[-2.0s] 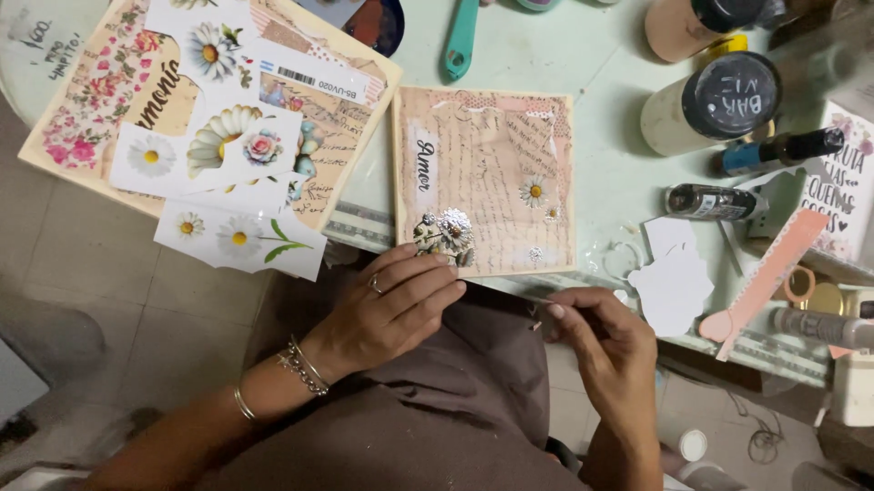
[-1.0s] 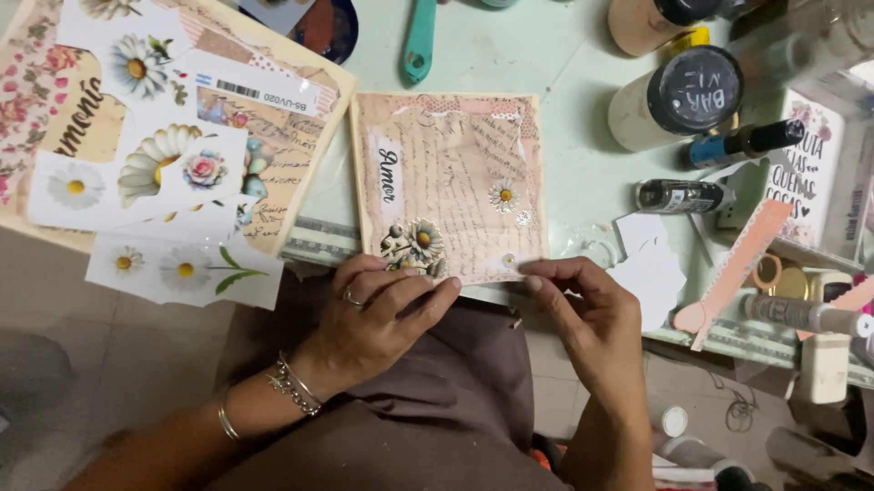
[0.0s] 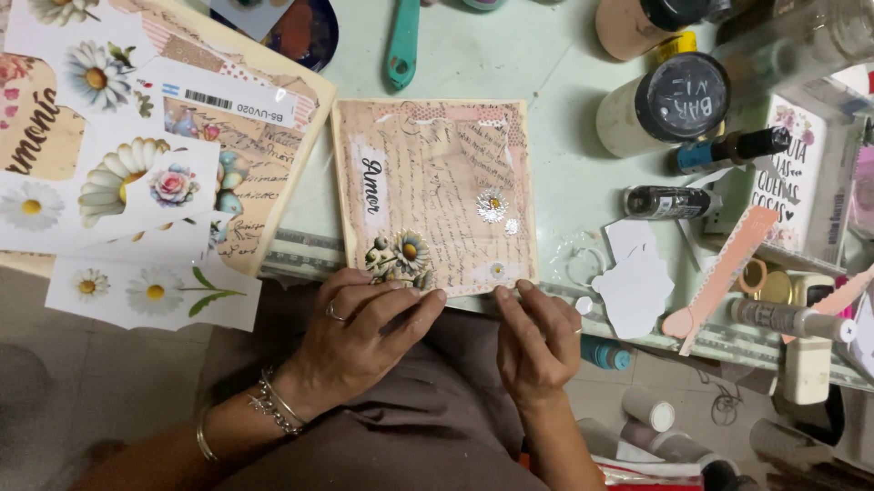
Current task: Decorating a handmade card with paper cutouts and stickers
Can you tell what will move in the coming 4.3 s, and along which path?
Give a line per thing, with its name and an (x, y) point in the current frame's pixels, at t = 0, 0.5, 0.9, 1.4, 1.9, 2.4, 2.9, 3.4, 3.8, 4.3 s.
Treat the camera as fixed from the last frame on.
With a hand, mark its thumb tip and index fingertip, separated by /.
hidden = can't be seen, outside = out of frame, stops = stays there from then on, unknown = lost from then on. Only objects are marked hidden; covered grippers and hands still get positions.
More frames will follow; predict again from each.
thin pink paper strip: (472, 291) (454, 293) (453, 292) (459, 290) (460, 289) (460, 290) (464, 276) (471, 284) (474, 268) (472, 253)
left hand: (423, 308)/(444, 298) (415, 316)/(431, 302) (414, 312)/(435, 300) (414, 305)/(435, 298) (414, 298)/(436, 297) (416, 302)/(436, 293) (421, 304)/(442, 277) (447, 297)/(445, 297) (445, 271)/(438, 269) (442, 256)/(434, 254)
right hand: (512, 304)/(507, 292) (495, 306)/(488, 291) (493, 305)/(483, 293) (494, 307)/(484, 293) (492, 310)/(482, 290) (488, 308)/(480, 290) (489, 311)/(496, 271) (496, 293)/(499, 276) (518, 283)/(517, 258) (510, 284)/(508, 250)

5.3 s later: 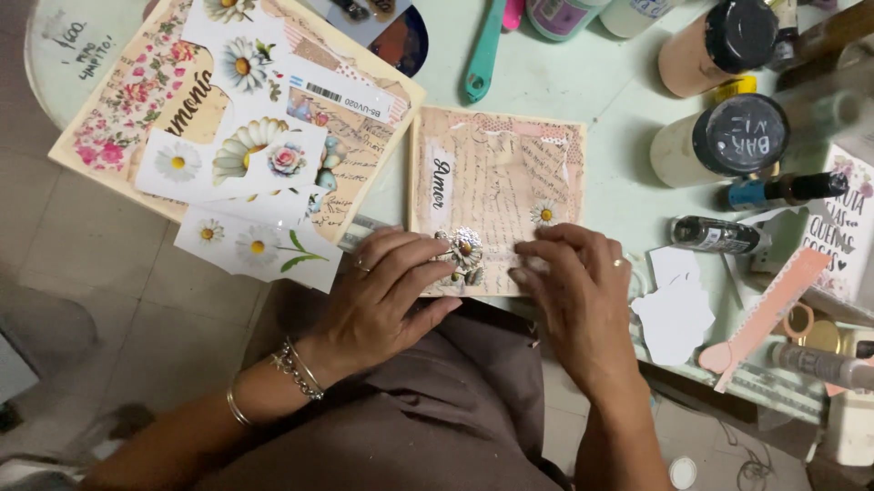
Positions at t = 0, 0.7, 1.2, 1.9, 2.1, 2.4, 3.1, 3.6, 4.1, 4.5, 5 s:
square decorated Amor card with daisies: (497, 203) (505, 245) (498, 252) (486, 247) (486, 247) (490, 250) (506, 251) stops
thin pink paper strip: (494, 254) (654, 270) (561, 255) (448, 300) (476, 299) (454, 202) (445, 187) (444, 189) (445, 186) (449, 187) (456, 192)
left hand: (459, 298)/(457, 264) (441, 355)/(470, 350) (432, 308)/(449, 299) (441, 303)/(448, 285) (460, 319)/(460, 301) (444, 280)/(432, 241) (455, 277)/(429, 211) (450, 279)/(429, 213) (447, 280)/(435, 224) (447, 276)/(432, 209) (452, 275)/(443, 210)
right hand: (519, 266)/(525, 249) (665, 292)/(669, 292) (605, 269)/(599, 261) (475, 313)/(483, 298) (464, 306)/(469, 285) (493, 192)/(501, 193) (466, 172)/(475, 173) (469, 170)/(487, 172) (471, 171)/(487, 170) (475, 168)/(493, 171) (465, 243)/(470, 182)

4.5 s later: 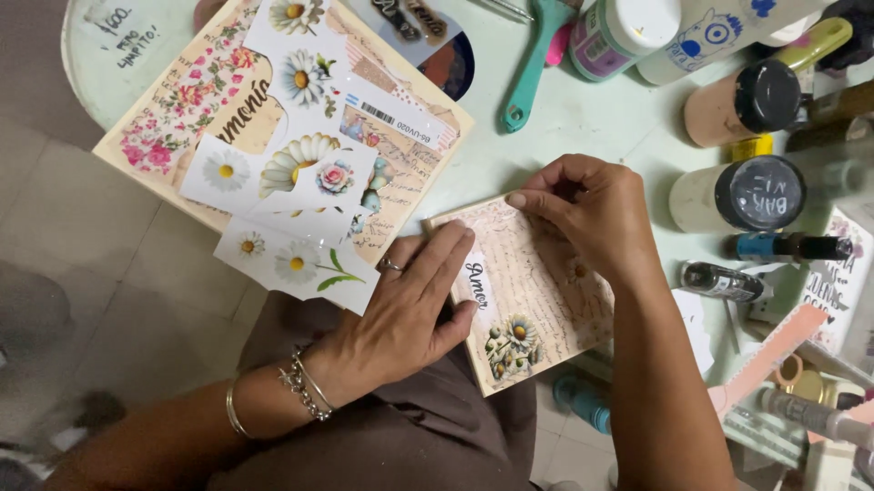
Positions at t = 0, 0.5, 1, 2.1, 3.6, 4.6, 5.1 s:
thin pink paper strip: (485, 213) (492, 221) (485, 210) (487, 208) (463, 215) (469, 218) (487, 214)
left hand: (476, 301)/(470, 234) (480, 300)/(478, 235) (475, 297)/(473, 231) (473, 298)/(469, 224) (467, 303)/(441, 218) (467, 307)/(449, 227) (478, 303)/(456, 225)
right hand: (511, 196)/(528, 201) (499, 271)/(511, 212) (497, 256)/(510, 203) (500, 250)/(516, 201) (496, 259)/(489, 211) (488, 260)/(495, 208) (500, 259)/(528, 196)

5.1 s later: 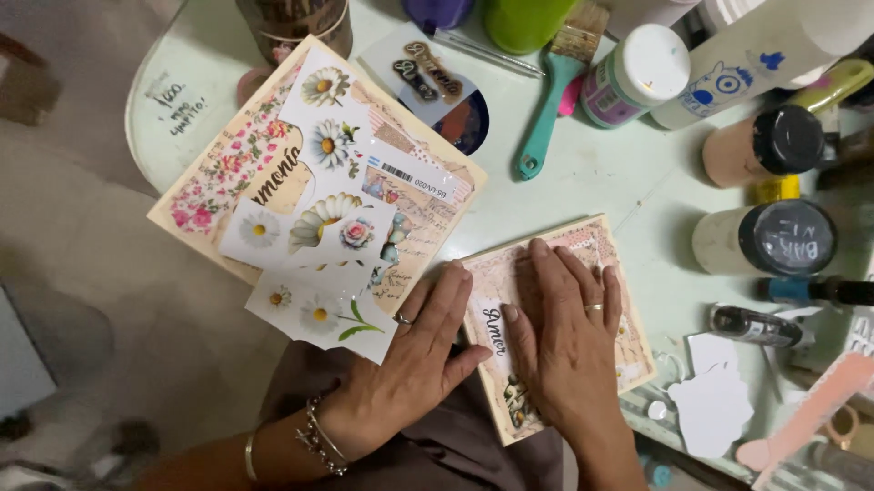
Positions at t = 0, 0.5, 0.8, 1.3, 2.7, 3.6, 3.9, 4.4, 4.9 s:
thin pink paper strip: (498, 262) (506, 290) (506, 290) (506, 290) (484, 382) (540, 398) (531, 394) (535, 403) (531, 401)
left hand: (491, 349)/(467, 274) (503, 357)/(489, 286) (517, 369)/(499, 303) (492, 419)/(480, 369) (487, 350)/(484, 332) (501, 400)/(501, 398) (496, 398)/(512, 389) (504, 398)/(512, 390) (489, 425)/(519, 408)
right hand: (511, 308)/(537, 246) (634, 352)/(725, 325) (581, 415)/(618, 407) (641, 393)/(670, 368) (486, 432)/(511, 419) (569, 410)/(579, 409) (567, 408)/(569, 386) (557, 414)/(567, 406) (541, 430)/(549, 414)

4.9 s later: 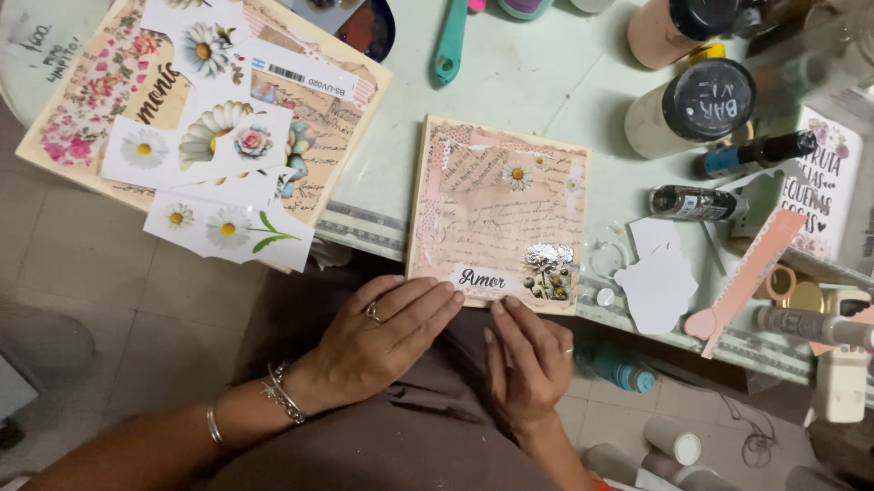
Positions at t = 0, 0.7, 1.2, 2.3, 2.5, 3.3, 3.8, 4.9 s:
left hand: (434, 322)/(461, 301) (449, 318)/(465, 295) (429, 316)/(444, 296) (429, 315)/(449, 296) (423, 314)/(447, 294) (425, 300)/(445, 292) stops
right hand: (494, 326)/(497, 307) (487, 323)/(497, 301) (479, 325)/(488, 299) (471, 326)/(487, 302) stops

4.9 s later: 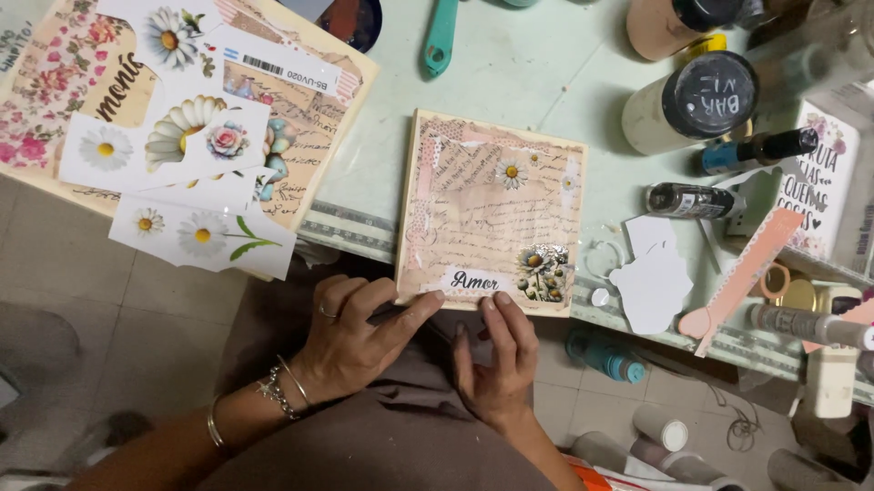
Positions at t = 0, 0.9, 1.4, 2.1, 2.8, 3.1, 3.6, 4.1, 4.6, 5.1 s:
left hand: (419, 313)/(437, 300) (419, 310)/(429, 297) (409, 307)/(421, 300) (415, 308)/(422, 300) (411, 314)/(422, 298) (408, 310)/(422, 299) (406, 306)/(422, 298) (409, 309)/(408, 296) stops

